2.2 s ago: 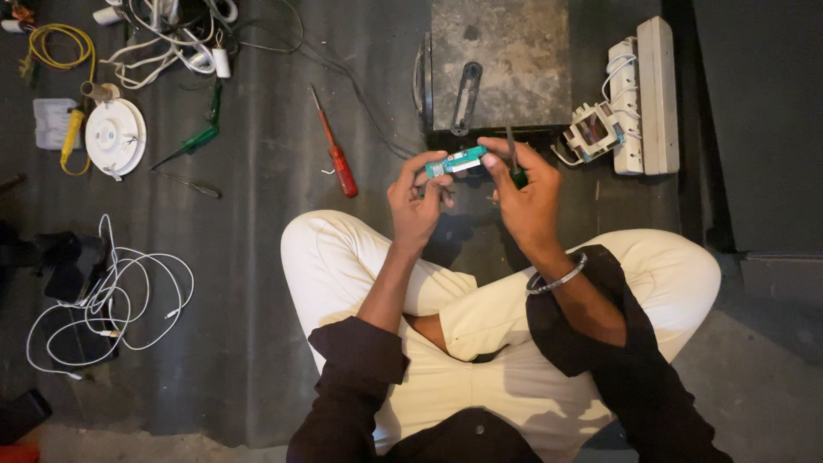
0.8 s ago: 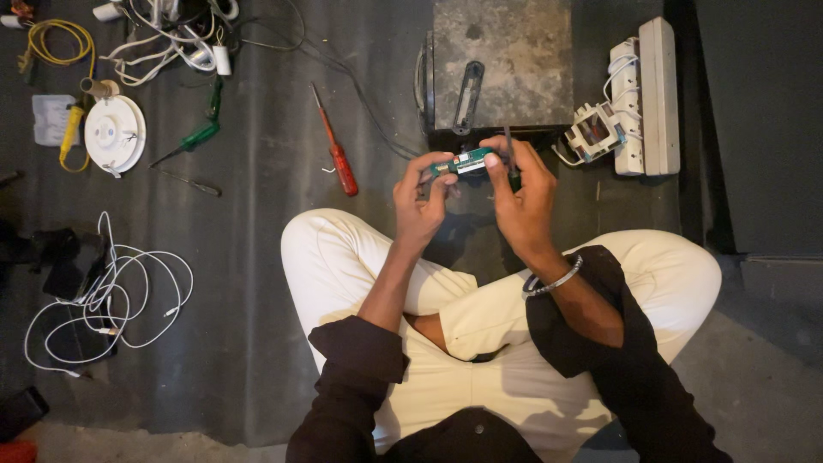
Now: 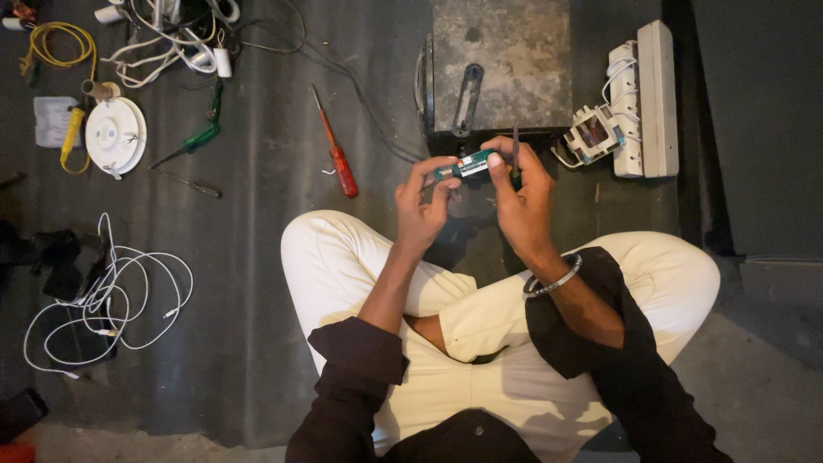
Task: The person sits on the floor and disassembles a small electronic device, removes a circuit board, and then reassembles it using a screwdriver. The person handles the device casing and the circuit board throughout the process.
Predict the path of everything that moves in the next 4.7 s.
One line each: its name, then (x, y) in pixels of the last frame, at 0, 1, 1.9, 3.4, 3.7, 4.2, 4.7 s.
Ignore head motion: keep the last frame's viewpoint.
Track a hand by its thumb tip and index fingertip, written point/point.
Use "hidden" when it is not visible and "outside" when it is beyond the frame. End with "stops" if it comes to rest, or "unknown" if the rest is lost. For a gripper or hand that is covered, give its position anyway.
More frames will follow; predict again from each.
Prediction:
small green circuit board: (464, 166) (463, 161) (429, 148) (428, 148) (426, 149) (443, 163) (433, 154)
green-handled screwdriver: (516, 161) (512, 154) (535, 129) (493, 67) stops
black plastic faceplate casing: (468, 99) (468, 99) (468, 99) (458, 113) (464, 136) (457, 151) (459, 146)
left hand: (453, 178)/(451, 161) (454, 173)/(449, 153) (428, 159)/(408, 134) (435, 161)/(419, 125) stops
right hand: (491, 155)/(488, 147) (488, 154)/(486, 145) (512, 157)/(548, 112) (477, 138)/(456, 118) (486, 146)/(493, 128) (476, 164)/(481, 143) (476, 161)/(480, 141)

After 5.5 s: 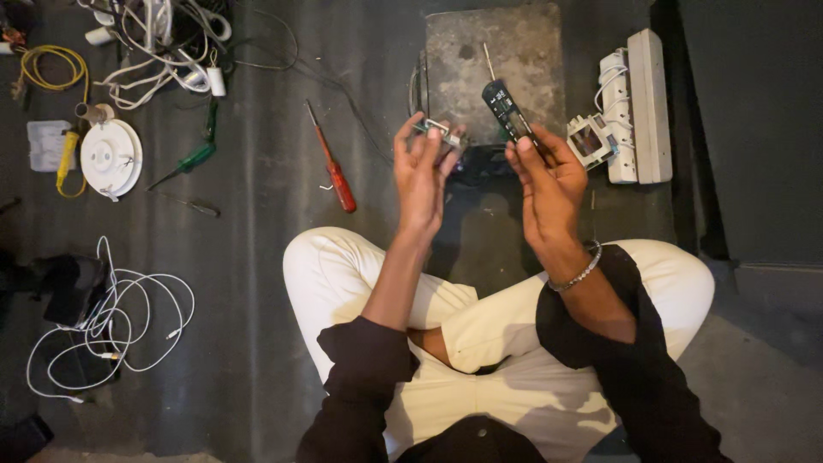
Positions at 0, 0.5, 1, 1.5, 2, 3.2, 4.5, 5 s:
small green circuit board: (444, 132) (452, 90) (473, 91) stops
black plastic faceplate casing: (511, 116) (518, 107) (503, 117) (494, 124) (489, 124) (464, 146) (460, 150) (458, 148)
left hand: (434, 132)/(421, 114) (465, 99)/(447, 69) (493, 146)/(478, 126) (486, 140)/(475, 132) (465, 150)/(461, 142) (459, 164)/(453, 153) (452, 161)/(449, 157) (452, 162)/(450, 157)
right hand: (524, 145)/(530, 128) (532, 140)/(536, 125) (526, 143)/(534, 123) (518, 144)/(526, 125) (512, 147)/(518, 129) (492, 163)/(492, 144) stops

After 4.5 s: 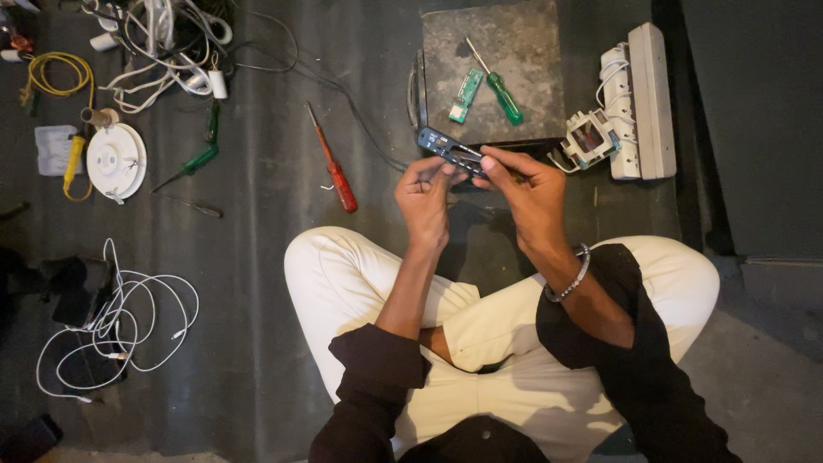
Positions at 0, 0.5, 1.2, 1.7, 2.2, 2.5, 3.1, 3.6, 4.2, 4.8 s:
black plastic faceplate casing: (457, 153) (454, 151) (465, 144) (458, 149) (457, 149) (460, 145) (462, 142) stops
left hand: (449, 164)/(446, 160) (449, 165)/(447, 160) (447, 163)/(443, 154) (451, 164)/(447, 156) (451, 166)/(449, 156) (451, 166)/(446, 155) (450, 164)/(445, 152) (449, 167)/(447, 149) (468, 171)/(461, 154) (471, 173)/(470, 156)

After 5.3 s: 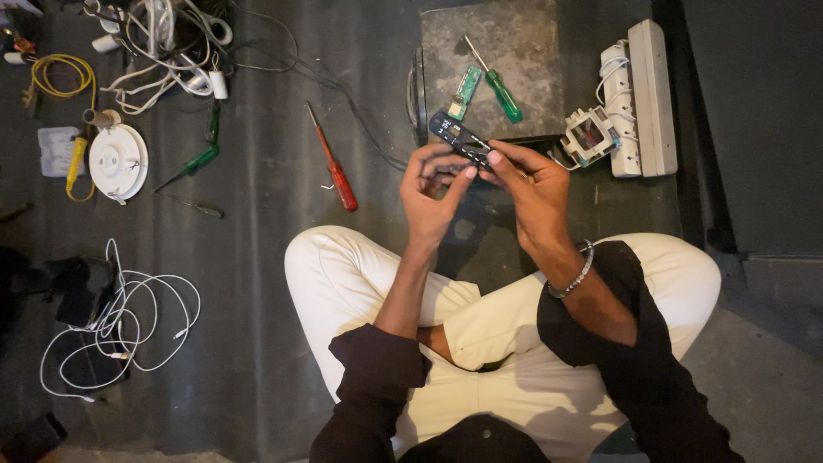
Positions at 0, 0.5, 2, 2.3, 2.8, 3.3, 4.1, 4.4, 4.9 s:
black plastic faceplate casing: (464, 141) (464, 141) (461, 145) (457, 152) (458, 155) stops
left hand: (470, 173)/(450, 150) (470, 172)/(463, 159) (463, 170)/(464, 162) (459, 169)/(459, 164) (460, 171)/(461, 165) (460, 171)/(460, 164) (463, 164)/(457, 159) (449, 167)/(452, 161) (452, 165)/(458, 162)
right hand: (494, 159)/(493, 143) (493, 159)/(491, 144) (486, 163)/(485, 147) (482, 167)/(482, 151) stops

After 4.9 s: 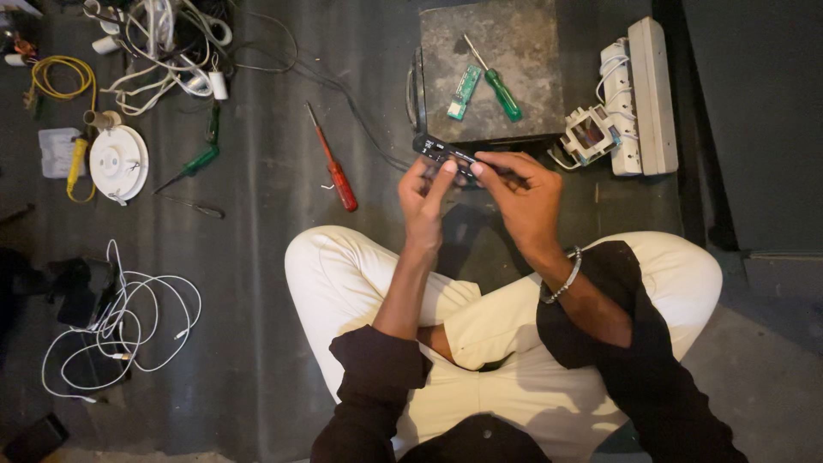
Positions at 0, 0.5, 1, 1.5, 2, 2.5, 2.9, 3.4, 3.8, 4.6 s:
black plastic faceplate casing: (451, 157) (454, 156) (447, 157) (451, 168) (453, 176) (466, 177) (481, 183) (479, 182) (470, 181) (466, 165)
left hand: (451, 165)/(457, 161) (448, 165)/(456, 156) (441, 162)/(450, 153) (448, 172)/(455, 163) (451, 180)/(456, 176) (452, 184)/(456, 179) (466, 189)/(466, 171) (468, 177)/(462, 148) (464, 170)/(457, 151) (456, 163)/(443, 138)
right hand: (478, 170)/(481, 155) (479, 169)/(481, 154) (471, 177)/(475, 156) (472, 177)/(468, 165) (480, 173)/(476, 150) (493, 157)/(488, 154) (490, 157)/(485, 152) (494, 158)/(491, 154) (493, 157)/(489, 150) (479, 166)/(481, 149)

